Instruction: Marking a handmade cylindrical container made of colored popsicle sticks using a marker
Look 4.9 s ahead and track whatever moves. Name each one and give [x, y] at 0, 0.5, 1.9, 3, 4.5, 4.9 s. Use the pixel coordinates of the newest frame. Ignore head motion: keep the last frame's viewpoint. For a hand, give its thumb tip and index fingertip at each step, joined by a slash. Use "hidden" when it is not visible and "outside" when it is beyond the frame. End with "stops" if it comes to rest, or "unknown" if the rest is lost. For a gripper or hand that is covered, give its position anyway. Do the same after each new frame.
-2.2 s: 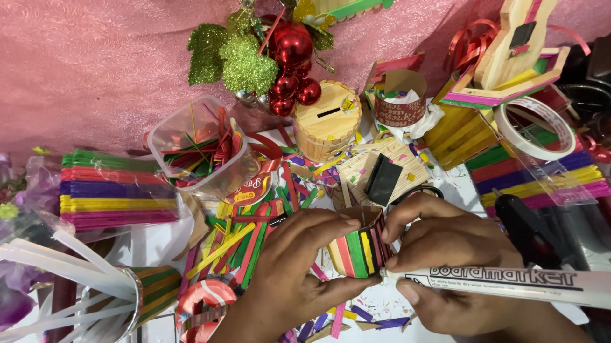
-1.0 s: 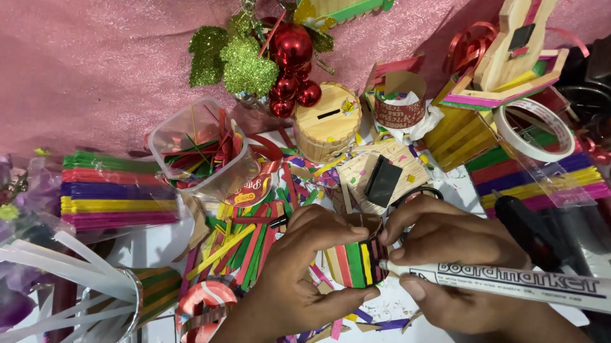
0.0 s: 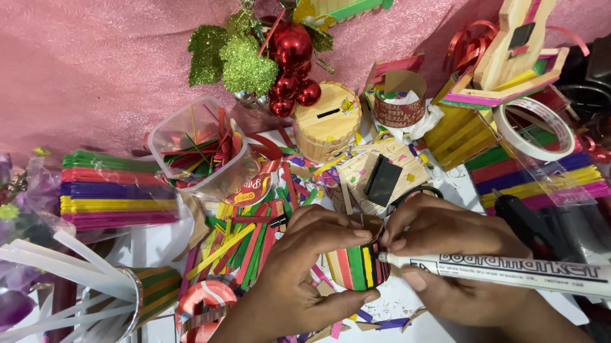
striped popsicle-stick cylinder: [358, 259] [358, 259] [351, 254] [357, 251] [348, 230] [344, 227]
white Snowman board marker: [498, 270] [497, 273] [496, 284] [436, 262] [427, 234] [424, 242]
left hand: [378, 295]/[363, 238] [377, 295]/[362, 237] [373, 291]/[354, 231] [358, 290]/[339, 232] [340, 248]/[318, 204] [348, 255]/[324, 197]
right hand: [404, 273]/[395, 248] [403, 278]/[390, 253] [397, 287]/[385, 263] [378, 294]/[379, 228] [381, 255]/[383, 196] [373, 255]/[376, 207]

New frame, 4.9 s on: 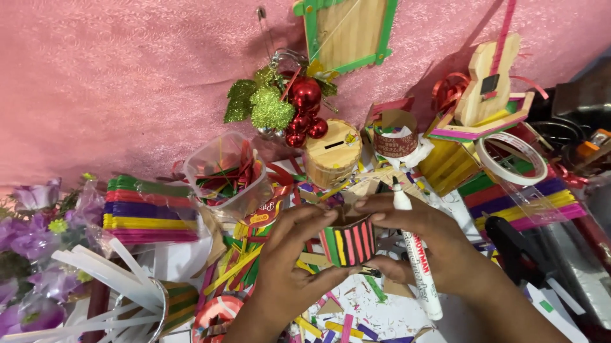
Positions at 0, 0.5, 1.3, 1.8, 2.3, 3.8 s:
striped popsicle-stick cylinder: [348, 238] [347, 248] [340, 236] [332, 231] [340, 245] [335, 229]
white Snowman board marker: [416, 250] [423, 247] [472, 270] [461, 280] stops
left hand: [352, 264]/[331, 212] [358, 283]/[331, 223] [359, 266]/[324, 214] [349, 254]/[315, 210] [367, 280]/[357, 251] [348, 253]/[349, 239]
right hand: [375, 264]/[375, 220] [380, 264]/[379, 212] [403, 270]/[390, 250] [390, 275]/[383, 254] [403, 280]/[398, 254] [391, 264]/[375, 240]

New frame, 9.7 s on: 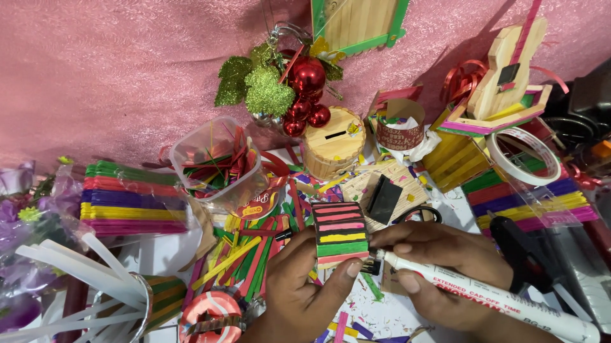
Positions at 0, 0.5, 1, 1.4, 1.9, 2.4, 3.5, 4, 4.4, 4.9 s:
striped popsicle-stick cylinder: [341, 233] [341, 234] [352, 239] [354, 240] [351, 240] [352, 240] [352, 241] [353, 242] [354, 250] [342, 257]
white Snowman board marker: [483, 295] [483, 298] [487, 294] [478, 306] [482, 301] [484, 301] [487, 297] [502, 296] [505, 281] [473, 277]
left hand: [355, 260]/[355, 245] [355, 262]/[357, 244] [348, 256]/[352, 250] [348, 254]/[359, 234] [348, 260]/[357, 231] [348, 260]/[358, 240] [352, 264]/[363, 236] [356, 268]/[347, 252] [339, 252]/[345, 243] [329, 248]/[340, 239]
right hand: [401, 277]/[396, 250] [402, 278]/[398, 251] [410, 281]/[404, 247] [402, 288]/[396, 258] [406, 283]/[402, 253] [409, 285]/[402, 254] [411, 278]/[404, 250] [422, 273]/[414, 244] [427, 273]/[432, 244] [400, 282]/[393, 258]

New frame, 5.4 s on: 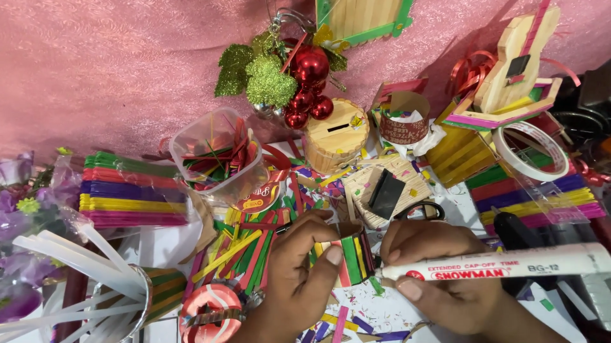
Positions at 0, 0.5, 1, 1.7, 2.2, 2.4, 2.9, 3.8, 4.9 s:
striped popsicle-stick cylinder: [347, 255] [356, 262] [361, 265] [361, 264] [362, 265] stops
left hand: [337, 246]/[339, 252] [348, 256]/[347, 266] [353, 256]/[352, 266] [352, 257]/[351, 267] [355, 260]/[355, 267] stops
right hand: [400, 283]/[391, 258] [392, 277]/[386, 256] [390, 279]/[390, 259] [389, 277]/[388, 259] [391, 281]/[392, 258] [394, 274]/[389, 252] [395, 269]/[395, 247] stops

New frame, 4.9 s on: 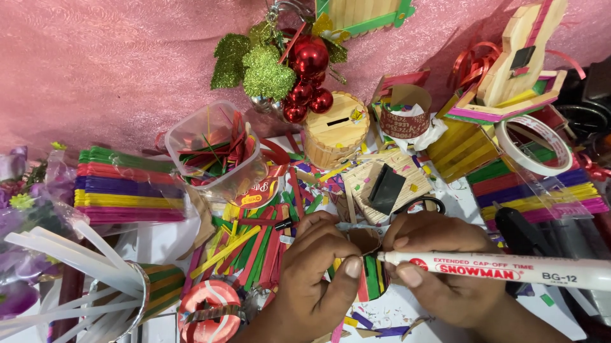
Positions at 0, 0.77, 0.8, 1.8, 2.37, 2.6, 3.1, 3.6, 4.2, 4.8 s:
white Snowman board marker: [496, 267] [499, 268] [499, 269] [498, 278] [498, 272] [499, 270] [496, 276] [498, 273] [496, 283] [495, 283]
left hand: [355, 260]/[355, 265] [355, 260]/[356, 265] [354, 260]/[356, 265] [353, 259]/[355, 266] [355, 260]/[355, 267] [356, 263]/[356, 267] [358, 263]/[358, 267] [356, 263]/[356, 267] [350, 256]/[352, 262] [346, 252]/[350, 258]
right hand: [400, 268]/[394, 246] [401, 272]/[396, 250] [401, 274]/[396, 253] [400, 280]/[398, 258] [400, 274]/[398, 253] [402, 270]/[400, 247] [400, 274]/[395, 253] [402, 274]/[399, 253] [402, 288]/[398, 268] [400, 292]/[398, 266]

